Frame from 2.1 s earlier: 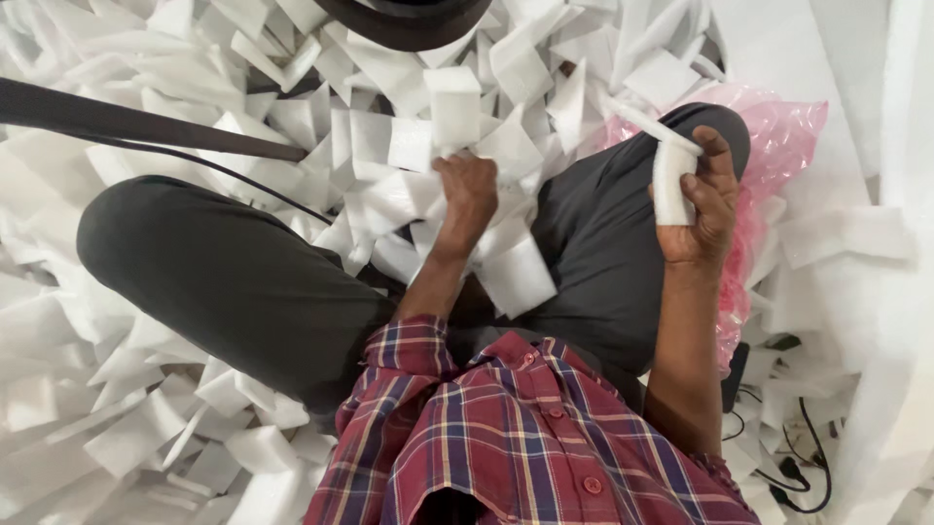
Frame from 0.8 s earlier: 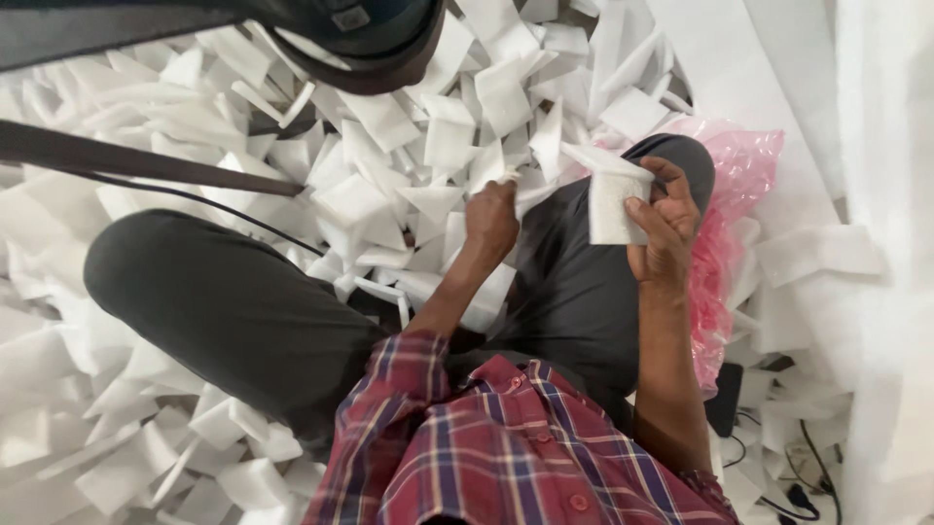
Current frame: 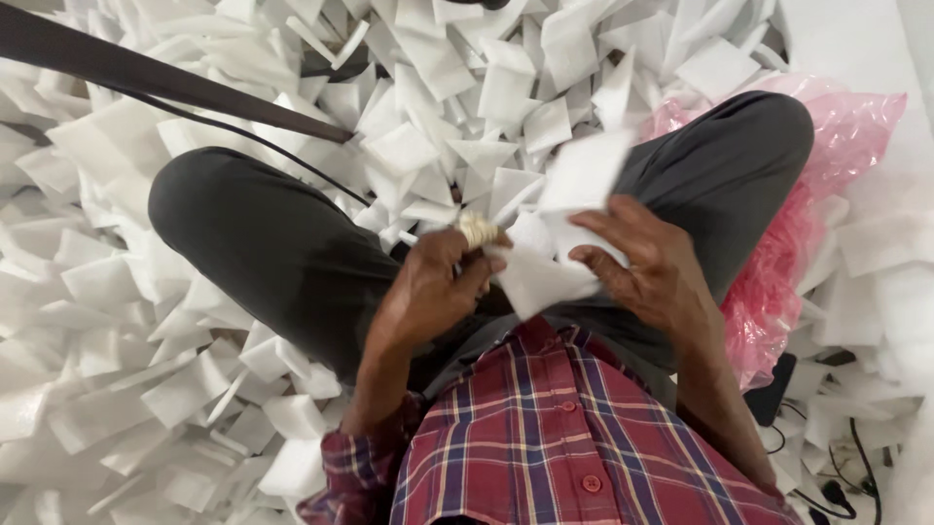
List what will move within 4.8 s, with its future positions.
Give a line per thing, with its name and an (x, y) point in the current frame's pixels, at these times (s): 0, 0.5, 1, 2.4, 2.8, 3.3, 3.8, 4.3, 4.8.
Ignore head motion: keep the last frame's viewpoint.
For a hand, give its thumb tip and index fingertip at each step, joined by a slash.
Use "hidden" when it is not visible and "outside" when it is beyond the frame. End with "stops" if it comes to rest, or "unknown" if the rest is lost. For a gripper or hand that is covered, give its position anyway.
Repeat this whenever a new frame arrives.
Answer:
L-shaped white foam piece: (581, 190) (538, 259) (591, 224) (557, 212) (554, 216) (549, 212) (548, 182) outside (540, 156)
flat white foam square: (533, 280) (544, 318) (496, 238) (500, 215) (498, 213) (490, 209) (489, 184) (498, 36) (495, 157)
left hand: (500, 265)/(507, 249) (534, 308)/(514, 195) (472, 217)/(504, 190) (501, 248)/(498, 176) (507, 247)/(489, 165) (468, 236)/(477, 155) (403, 199)/(479, 133) (367, 17)/(472, 42) (438, 166)/(478, 106)
right hand: (567, 251)/(569, 217) (563, 248)/(542, 255) (608, 253)/(627, 207) (541, 238)/(571, 179) (535, 248)/(554, 195) (530, 235)/(551, 161) (532, 204)/(541, 133) (532, 3)/outside (517, 178)/(528, 108)

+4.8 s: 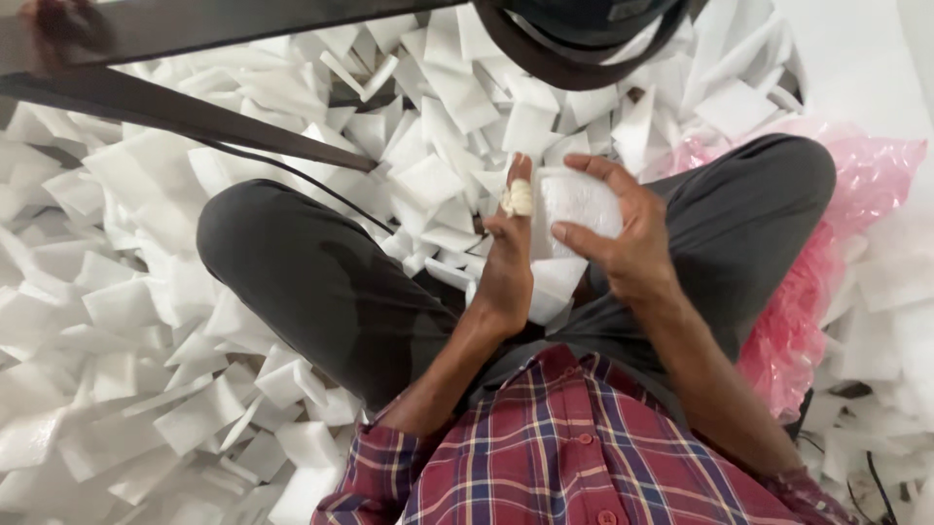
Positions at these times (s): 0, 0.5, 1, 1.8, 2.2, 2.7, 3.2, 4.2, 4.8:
L-shaped white foam piece: (579, 211) (591, 257) (603, 269) (611, 273) (612, 272) (601, 235) (607, 109) (590, 265) (594, 276)
flat white foam square: (537, 211) (556, 261) (546, 263) (554, 265) (560, 260) (552, 234) (544, 113) (545, 266) (544, 270)
left hand: (488, 221)/(519, 161) (522, 268)/(534, 205) (475, 301)/(524, 197) (576, 288)/(548, 211) (570, 287)/(557, 217) (472, 246)/(534, 177) (522, 91)/(532, 38) (582, 319)/(546, 220) (589, 323)/(549, 216)
right hand: (556, 231)/(569, 166) (568, 276)/(582, 213) (600, 298)/(619, 213) (608, 295)/(651, 221) (598, 282)/(645, 226) (596, 235)/(618, 177) (600, 68)/outside (574, 269)/(598, 222) (657, 276)/(658, 225)

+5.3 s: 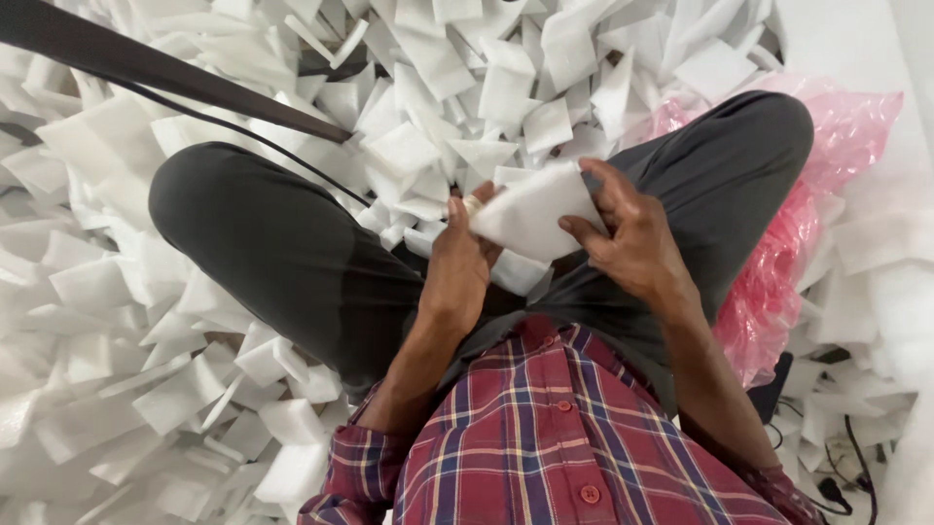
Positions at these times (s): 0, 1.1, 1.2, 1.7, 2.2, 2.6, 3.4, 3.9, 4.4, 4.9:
L-shaped white foam piece: (540, 213) (576, 169) (567, 154) (561, 81) (555, 232) (558, 251) (579, 257) (573, 257) (567, 244) (568, 247)
flat white foam square: hidden (515, 172) (506, 139) (492, 83) (510, 229) (512, 246) (533, 263) (529, 261) (518, 250) (523, 249)
left hand: (450, 200)/(495, 192) (513, 166)/(508, 119) (506, 145)/(501, 100) (483, 81)/(479, 27) (504, 224)/(514, 189) (507, 236)/(511, 197) (521, 236)/(526, 207) (521, 233)/(524, 205) (506, 221)/(522, 203) (515, 219)/(518, 196)
right hand: (564, 223)/(581, 163) (602, 130)/(622, 52) (593, 108)/(611, 15) (595, 26)/outside (574, 191)/(577, 151) (602, 212)/(588, 158) (580, 216)/(577, 179) (588, 208)/(582, 177) (587, 203)/(582, 164) (574, 202)/(571, 168)

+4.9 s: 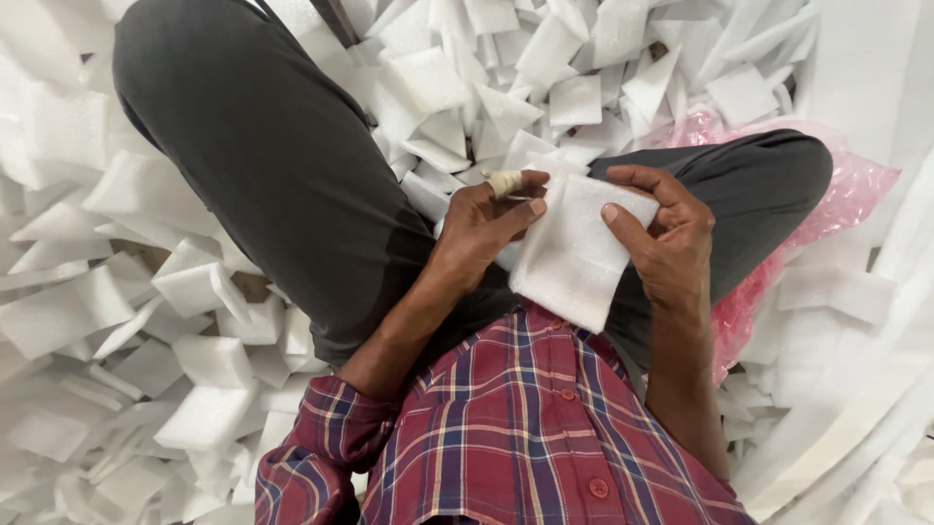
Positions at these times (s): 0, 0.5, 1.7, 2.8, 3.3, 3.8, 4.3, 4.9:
L-shaped white foam piece: (584, 251) (595, 246) (654, 142) (578, 262) (646, 250) hidden hidden hidden
flat white foam square: (536, 239) (547, 231) (596, 118) (538, 235) (605, 239) hidden hidden hidden
left hand: (541, 207)/(542, 183) (563, 205)/(563, 167) (630, 71)/(637, 35) (552, 213)/(555, 188) (488, 157)/(492, 160) (503, 256)/(508, 248) (529, 266)/(532, 251) (536, 172)/(520, 134)
right hand: (606, 209)/(613, 174) (612, 196)/(627, 170) (685, 61)/(706, 30) (626, 221)/(621, 177) (671, 196)/(670, 167) unknown

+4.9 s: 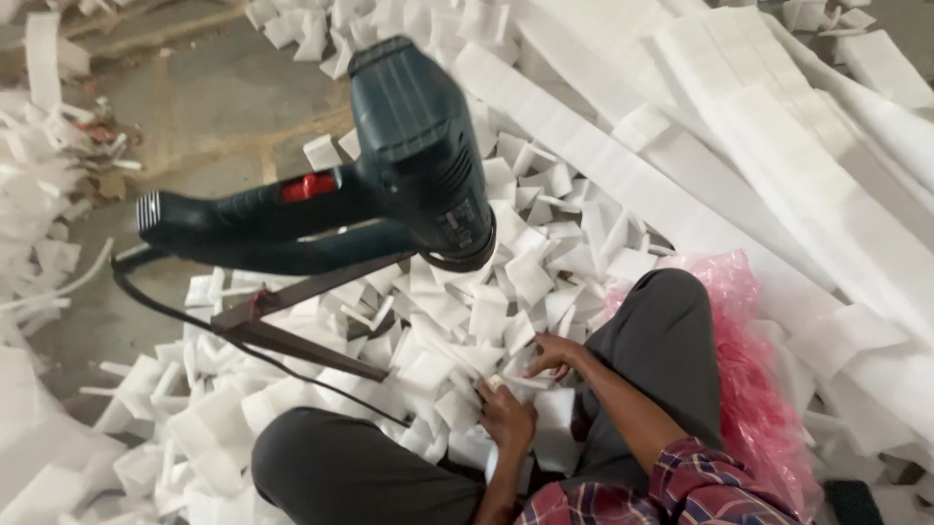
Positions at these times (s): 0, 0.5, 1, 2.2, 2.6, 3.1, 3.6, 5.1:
folded white foam strip: hidden hidden hidden hidden hidden (579, 345) (558, 361) (480, 332)
flat white foam square: hidden hidden hidden (483, 396) (501, 390) (503, 378) (526, 402) hidden
left hand: (533, 401)/(505, 384) (514, 389)/(511, 368) (511, 407)/(513, 403) (480, 394)/(470, 386) (500, 401)/(479, 370) (495, 383)/(484, 361) (510, 378)/(517, 372) (464, 340)/(461, 344)
right hand: (524, 374)/(531, 333) (555, 373)/(545, 347) (563, 324)/(566, 301) (547, 313)/(533, 301) (547, 286)/(537, 275) (594, 341)/(596, 345) (593, 354)/(581, 351) (507, 325)/(500, 344)

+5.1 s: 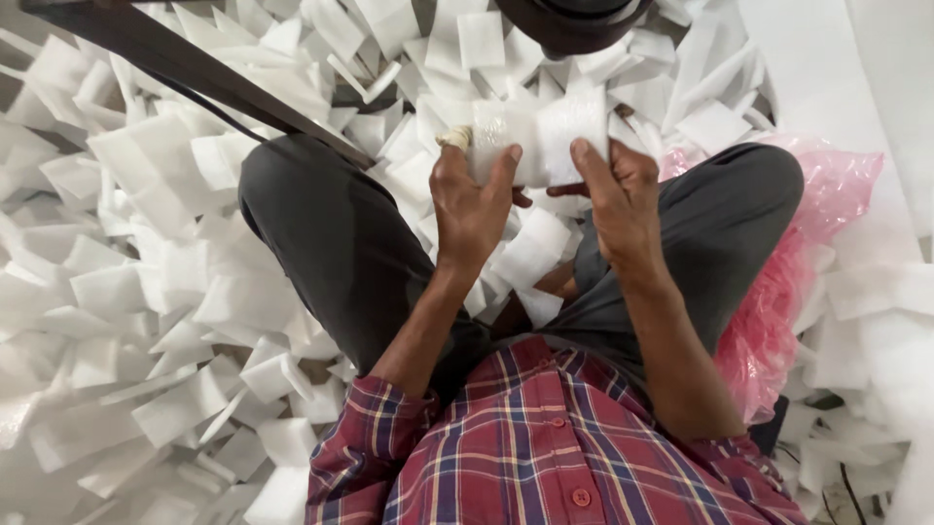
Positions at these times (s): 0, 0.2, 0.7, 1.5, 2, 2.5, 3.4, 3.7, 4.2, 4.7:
folded white foam strip: (540, 141) (538, 184) (538, 220) (648, 232) (581, 248) (590, 244) (580, 242) (581, 235) (582, 224) (597, 134)
flat white foam square: hidden hidden hidden (511, 210) (532, 260) (543, 261) (539, 236) (539, 239) (542, 222) (548, 130)
left hand: (516, 147)/(507, 150) (518, 187)/(506, 186) (509, 233)/(506, 226) (509, 245)/(472, 188) (533, 261)/(529, 228) (552, 282)/(532, 224) (544, 263)/(530, 207) (524, 245)/(527, 191) (466, 230)/(531, 175) (445, 143)/(538, 95)
right hand: (582, 143)/(561, 165) (574, 183)/(556, 200) (611, 217)/(564, 236) (658, 228)/(694, 190) (589, 246)/(625, 204) (588, 252)/(625, 198) (570, 259)/(607, 200) (570, 247)/(601, 191) (573, 225)/(594, 172) (588, 136)/(602, 88)

